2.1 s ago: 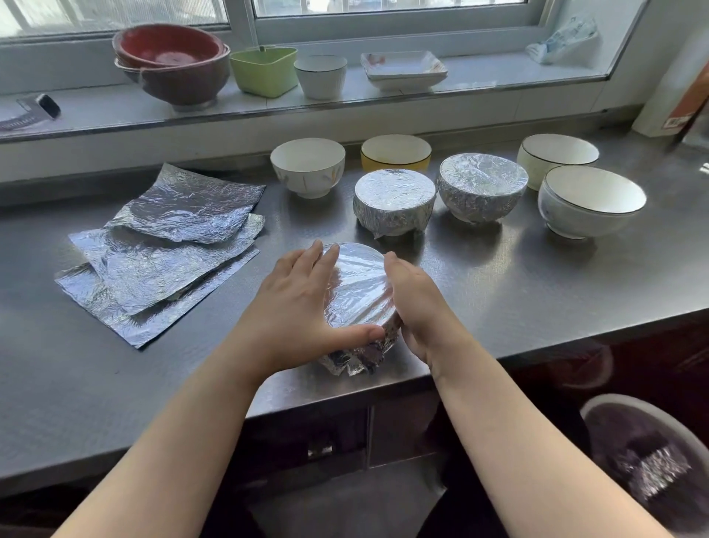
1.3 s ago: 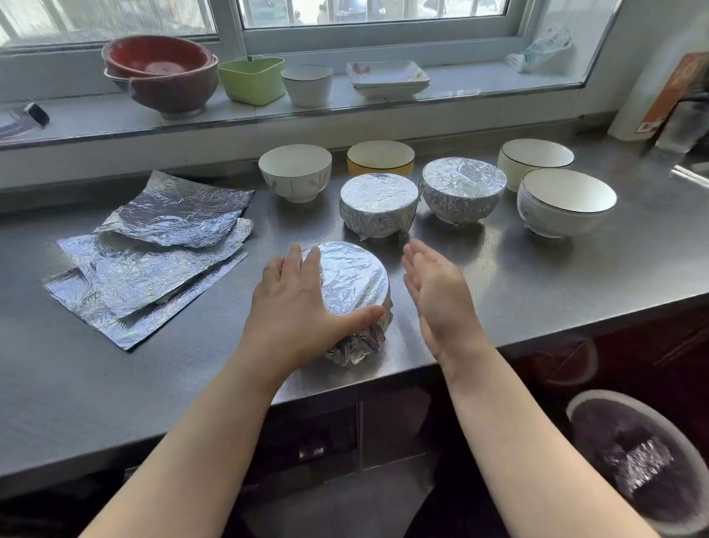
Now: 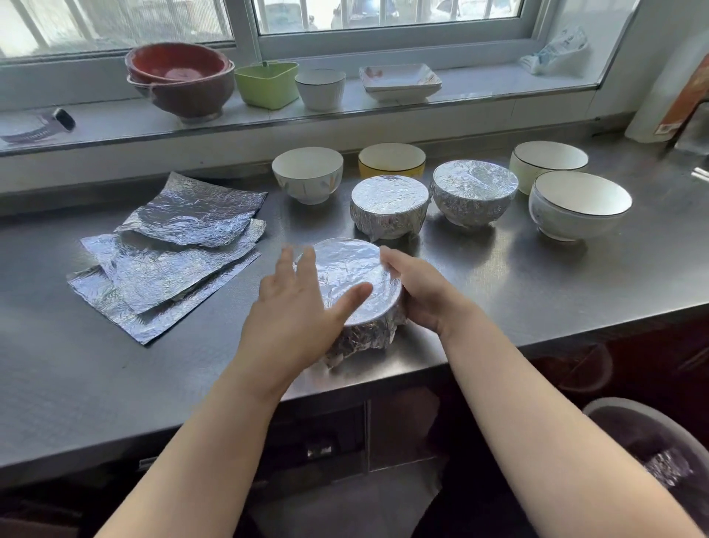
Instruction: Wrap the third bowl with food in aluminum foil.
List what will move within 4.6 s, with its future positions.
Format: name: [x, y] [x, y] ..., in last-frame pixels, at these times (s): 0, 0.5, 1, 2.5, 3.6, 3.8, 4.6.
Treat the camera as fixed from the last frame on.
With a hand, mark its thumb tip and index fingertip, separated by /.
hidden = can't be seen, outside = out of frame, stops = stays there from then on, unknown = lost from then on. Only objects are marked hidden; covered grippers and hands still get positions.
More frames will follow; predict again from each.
left hand: [366, 287]/[310, 243] [366, 275]/[360, 241] [363, 274]/[357, 239] [303, 266]/[315, 244] [304, 260]/[326, 257] [304, 260]/[327, 253] [305, 266]/[326, 257]
right hand: [379, 249]/[359, 265] [386, 263]/[397, 233] [383, 262]/[396, 243] [379, 259]/[355, 257] [375, 230]/[359, 219] [364, 235]/[344, 229] [395, 212]/[366, 241]

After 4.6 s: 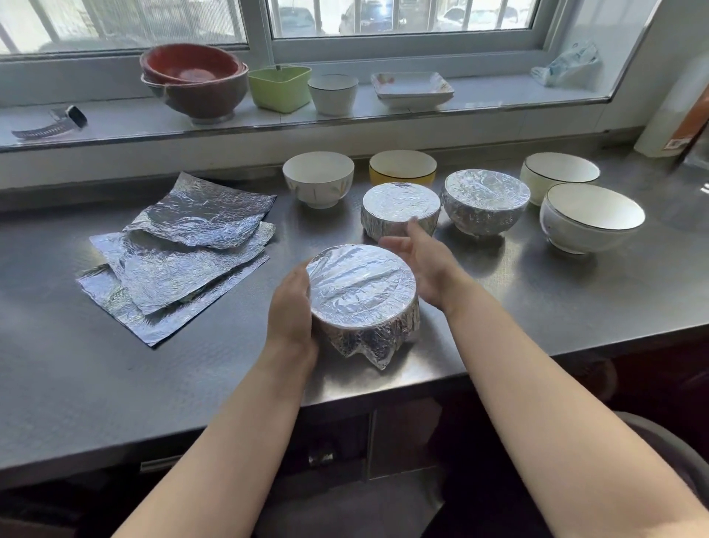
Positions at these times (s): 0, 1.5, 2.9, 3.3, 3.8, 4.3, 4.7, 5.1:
left hand: [317, 272]/[337, 263] [319, 266]/[339, 249] [368, 263]/[369, 239] [366, 260]/[364, 238] [381, 261]/[351, 239] [389, 303]/[352, 239] [385, 344]/[360, 237] [386, 344]/[362, 238]
right hand: [408, 221]/[377, 249] [403, 271]/[376, 271] [405, 262]/[408, 258] [408, 271]/[373, 273] [447, 263]/[435, 263] [415, 261]/[417, 247] [428, 259]/[404, 250] [432, 263]/[388, 258]

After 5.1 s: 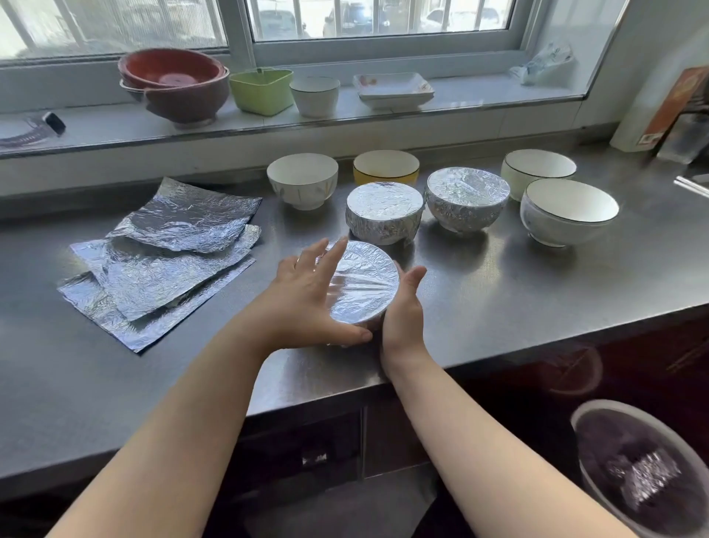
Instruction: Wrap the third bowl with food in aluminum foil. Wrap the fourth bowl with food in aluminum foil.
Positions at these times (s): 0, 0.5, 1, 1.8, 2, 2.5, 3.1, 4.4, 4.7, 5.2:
foil-covered bowl: [353, 291] [348, 287] [346, 291] [340, 286] [318, 276] [287, 252] [283, 244] [297, 197] [306, 189] [305, 179]
white bowl with leaf pattern: [302, 181] [302, 181] [302, 181] [302, 181] [302, 181] [302, 181] [300, 176] [314, 112] [322, 126] [305, 188]
left hand: [371, 340]/[346, 237] [365, 345]/[348, 236] [354, 315]/[293, 250] [351, 318]/[293, 255] [328, 305]/[274, 247] [290, 275]/[245, 220] [286, 269]/[243, 214] [304, 208]/[278, 193] [318, 189]/[278, 170] [256, 236]/[237, 211]
right hand: [414, 259]/[373, 256] [382, 237]/[362, 240] [390, 241]/[373, 237] [377, 256]/[359, 250] [351, 247]/[335, 243] [323, 226]/[306, 237] [322, 167]/[327, 172] [336, 125]/[333, 133] [354, 139]/[349, 147] [339, 200]/[337, 202]

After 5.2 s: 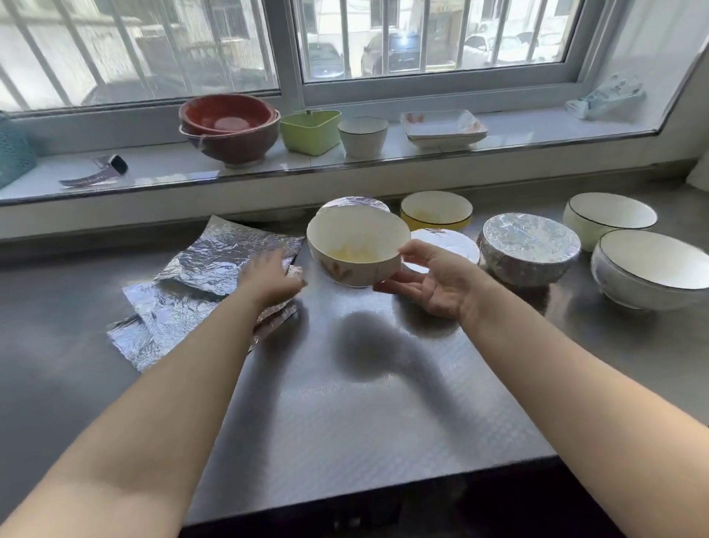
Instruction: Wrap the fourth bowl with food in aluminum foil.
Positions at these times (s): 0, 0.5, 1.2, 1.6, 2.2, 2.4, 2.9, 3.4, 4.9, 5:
white bowl with leaf pattern: [357, 245] [324, 336] [321, 384] stops
aluminum foil sheet: [230, 256] [225, 259] [257, 239] [332, 303] [332, 337] [337, 332] [337, 330] [337, 328] [340, 340] [342, 342]
left hand: [299, 283]/[281, 253] [266, 293]/[255, 280] [205, 268]/[217, 257] [263, 355]/[277, 345] [290, 327]/[292, 299] [337, 327]/[323, 283] [331, 336]/[331, 291] [338, 334]/[328, 291] [349, 388]/[327, 293] [352, 395]/[329, 295]
right hand: [392, 256]/[388, 257] [375, 334]/[369, 332] [387, 318]/[399, 306] [453, 268]/[413, 285] [411, 340]/[424, 307] [413, 337]/[436, 302] [314, 347]/[333, 284] [322, 362]/[339, 282] [344, 389]/[352, 285] [348, 396]/[354, 288]

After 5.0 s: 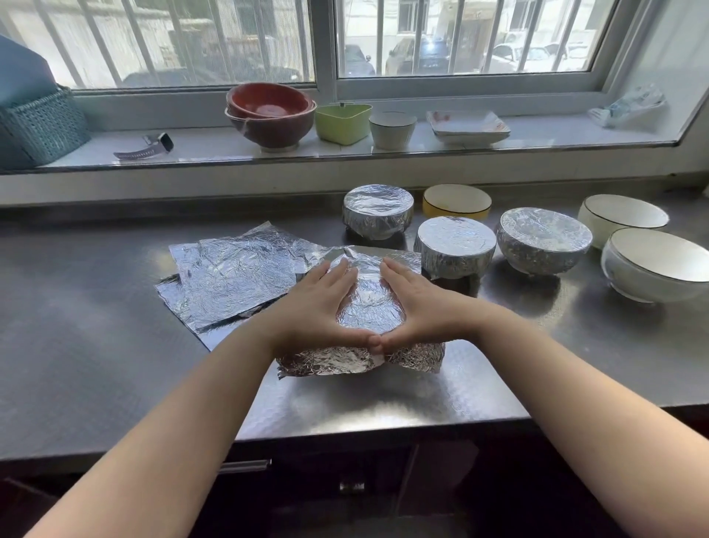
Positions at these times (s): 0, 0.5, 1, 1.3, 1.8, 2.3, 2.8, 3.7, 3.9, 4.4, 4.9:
left hand: [377, 342]/[358, 263] [383, 343]/[367, 262] [382, 343]/[362, 262] [381, 345]/[360, 266] [382, 346]/[365, 265] [379, 348]/[366, 265] [374, 349]/[346, 266] [362, 364]/[297, 266] [362, 363]/[298, 269] [309, 350]/[289, 288] [394, 287]/[399, 265]
right hand: [371, 347]/[380, 259] [345, 262]/[343, 239] [353, 244]/[345, 268] [379, 261]/[369, 277] [367, 293]/[362, 256] [380, 355]/[377, 278] [384, 362]/[379, 293] [369, 364]/[398, 272] [365, 359]/[411, 258] [397, 348]/[433, 265] [426, 301]/[415, 270]

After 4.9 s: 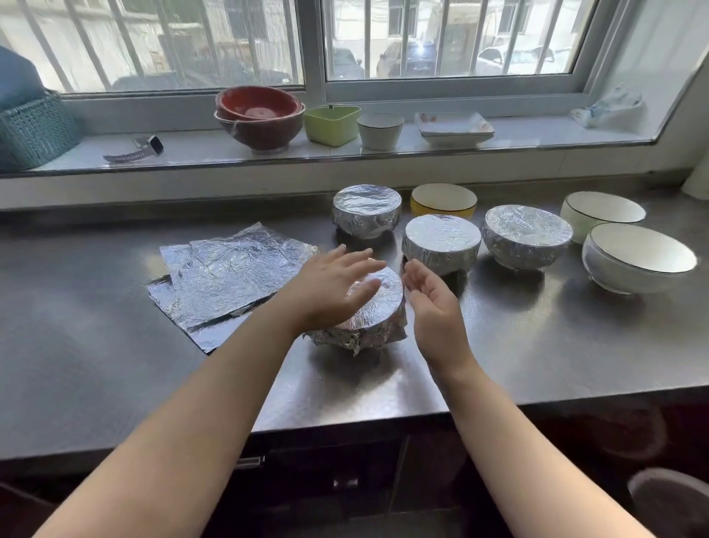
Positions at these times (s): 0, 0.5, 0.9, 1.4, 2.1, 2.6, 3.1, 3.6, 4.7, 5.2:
aluminum foil sheet: [356, 296] [359, 304] [360, 306] [361, 305] [360, 306] [361, 305] [368, 309] [365, 310] stops
left hand: [380, 282]/[386, 261] [398, 316]/[389, 270] [401, 318]/[388, 269] [401, 318]/[386, 268] [401, 318]/[386, 270] [404, 319]/[386, 270] [401, 326]/[394, 276] [407, 321]/[388, 274] [389, 307]/[384, 275] [390, 299]/[366, 273]
right hand: [412, 296]/[401, 266] [412, 293]/[410, 266] [411, 287]/[398, 272] [404, 301]/[405, 271] [404, 300]/[402, 282] [402, 296]/[383, 312] [427, 294]/[420, 269] [411, 321]/[412, 290] [399, 321]/[396, 305] [399, 304]/[410, 334]

